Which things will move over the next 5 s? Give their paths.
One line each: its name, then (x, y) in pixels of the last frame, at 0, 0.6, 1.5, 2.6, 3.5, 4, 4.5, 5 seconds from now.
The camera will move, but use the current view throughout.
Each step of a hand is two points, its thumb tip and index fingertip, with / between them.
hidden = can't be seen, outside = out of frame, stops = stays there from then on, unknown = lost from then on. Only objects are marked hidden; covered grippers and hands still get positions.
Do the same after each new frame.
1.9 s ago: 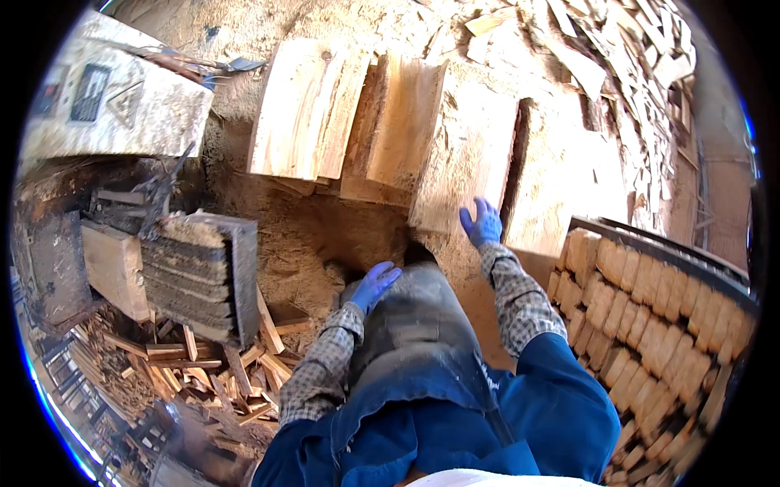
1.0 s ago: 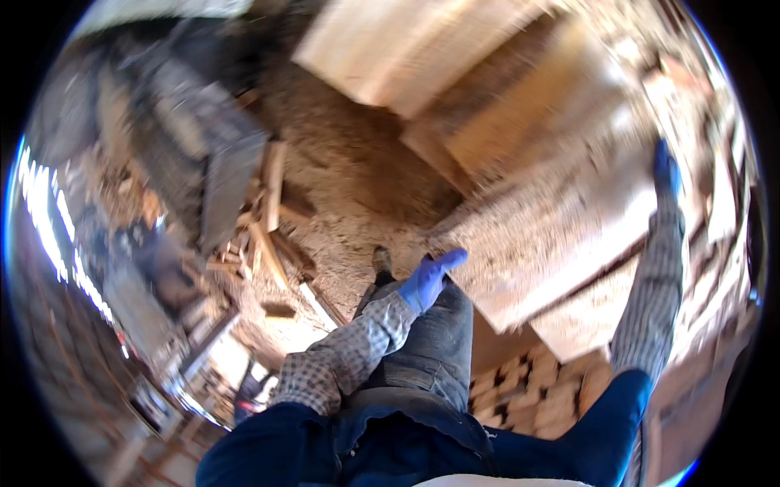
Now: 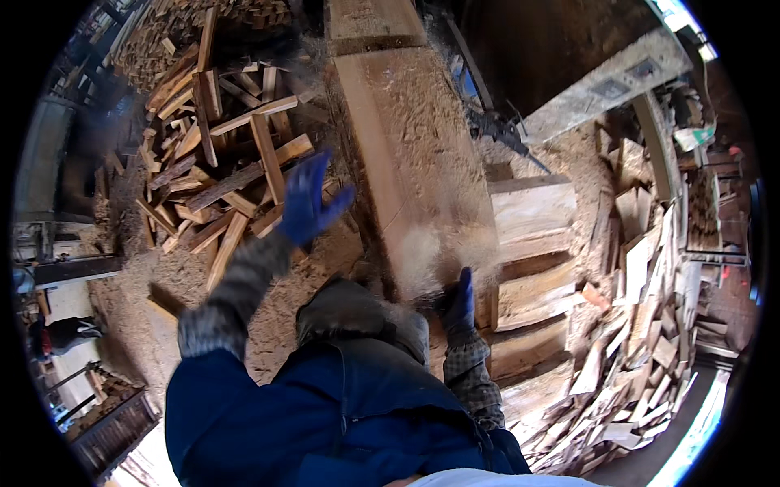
wide sawdust-covered wood slab: (414, 170) (405, 114) (451, 101) (430, 94) (418, 74) (412, 61) (387, 34) (373, 25)
left hand: (352, 192)/(331, 151) (391, 196)/(357, 154) (451, 172)/(450, 133) (449, 140)/(442, 107) (441, 117)/(434, 90) (439, 112)/(431, 85) (438, 102)/(429, 74) (436, 91)/(425, 64)
right hand: (465, 276)/(444, 269) (448, 206)/(424, 203) (471, 303)/(464, 305) (406, 323)/(395, 328) (415, 336)/(407, 340) (423, 334)/(416, 336) (421, 327)/(419, 328) (425, 315)/(422, 317)

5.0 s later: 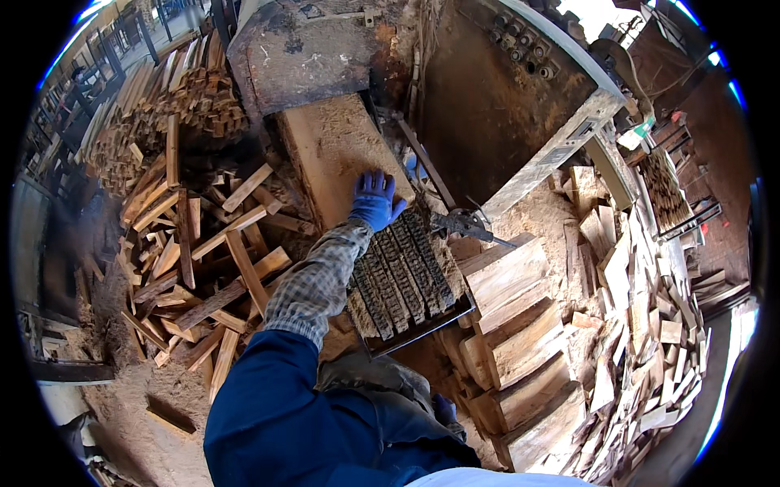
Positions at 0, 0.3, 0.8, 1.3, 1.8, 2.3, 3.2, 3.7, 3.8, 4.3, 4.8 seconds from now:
wide sawdust-covered wood slab: (341, 156) (340, 150) (340, 141) (333, 138) (335, 131) (342, 126) (313, 112) stops
broad pale wood slab: (548, 432) (548, 432) (548, 432) (548, 432) (548, 432) (548, 432) (548, 432) (553, 433) (549, 434) (521, 426) (527, 422)
left hand: (402, 201)/(388, 176) (400, 195)/(386, 171) (391, 182)/(379, 158) (382, 170)/(371, 149) (377, 159)/(366, 138) (377, 146)/(366, 132) (498, 401)/(498, 393) (550, 396)/(560, 383) (571, 391)/(581, 380) (511, 382)/(505, 370) (507, 400)/(496, 397)
right hand: (432, 396)/(430, 399) (430, 394)/(430, 397) (430, 387)/(428, 392) (432, 386)/(429, 392) (436, 390)/(432, 397) (436, 414)/(432, 418) (476, 466)/(464, 464) (514, 464)/(502, 465) (510, 464)/(500, 464) (504, 476)/(499, 469) (514, 474)/(506, 473)

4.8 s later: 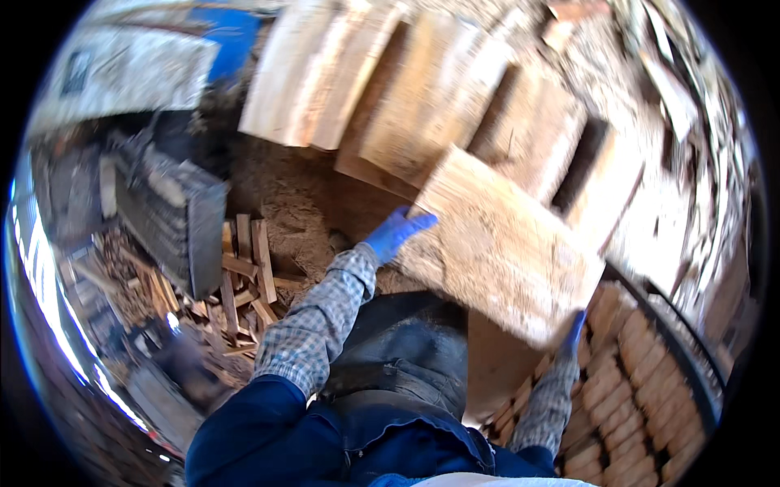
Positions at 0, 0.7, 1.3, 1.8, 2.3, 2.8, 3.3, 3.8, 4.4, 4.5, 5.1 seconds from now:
broad pale wood slab: (502, 246) (183, 240) (149, 234) (132, 188) (132, 182) (124, 183) (113, 191) stops
thick narrow wood slab: (290, 71) (290, 71) (290, 71) (290, 71) (290, 71) (290, 71) (290, 71) (293, 68) (328, 166) (306, 187) (145, 247)
left hand: (434, 222)/(434, 217) (114, 268)/(114, 260) (199, 291)/(170, 285) (140, 228)/(125, 227) (144, 206)/(126, 203) (138, 207)/(127, 194) (279, 247)/(295, 227) (270, 127)/(291, 136) (268, 219)/(274, 219) (231, 230)/(241, 225) (181, 281)/(160, 278)
right hand: (582, 309)/(578, 303) (283, 273)/(295, 258) (189, 234)/(190, 250) (185, 254)/(194, 257) (396, 277)/(401, 285) (381, 302)/(390, 304) (401, 266)/(416, 269) (327, 9)/outside (430, 79)/(432, 97) (433, 113)/(433, 129) (197, 239)/(205, 251)

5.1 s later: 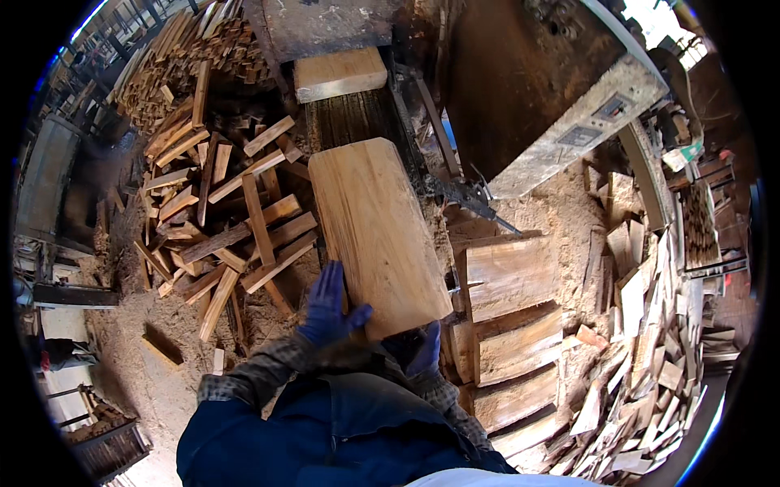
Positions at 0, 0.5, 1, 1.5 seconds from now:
thick narrow wood slab: (378, 237) (361, 148) (363, 122) (364, 122)
left hand: (364, 301)/(337, 261) (355, 186)/(324, 154) (378, 189)/(369, 157) (377, 171)/(372, 141)
right hand: (442, 320)/(404, 309) (397, 205)/(379, 214) (414, 258)/(405, 260) (400, 432)/(390, 436)

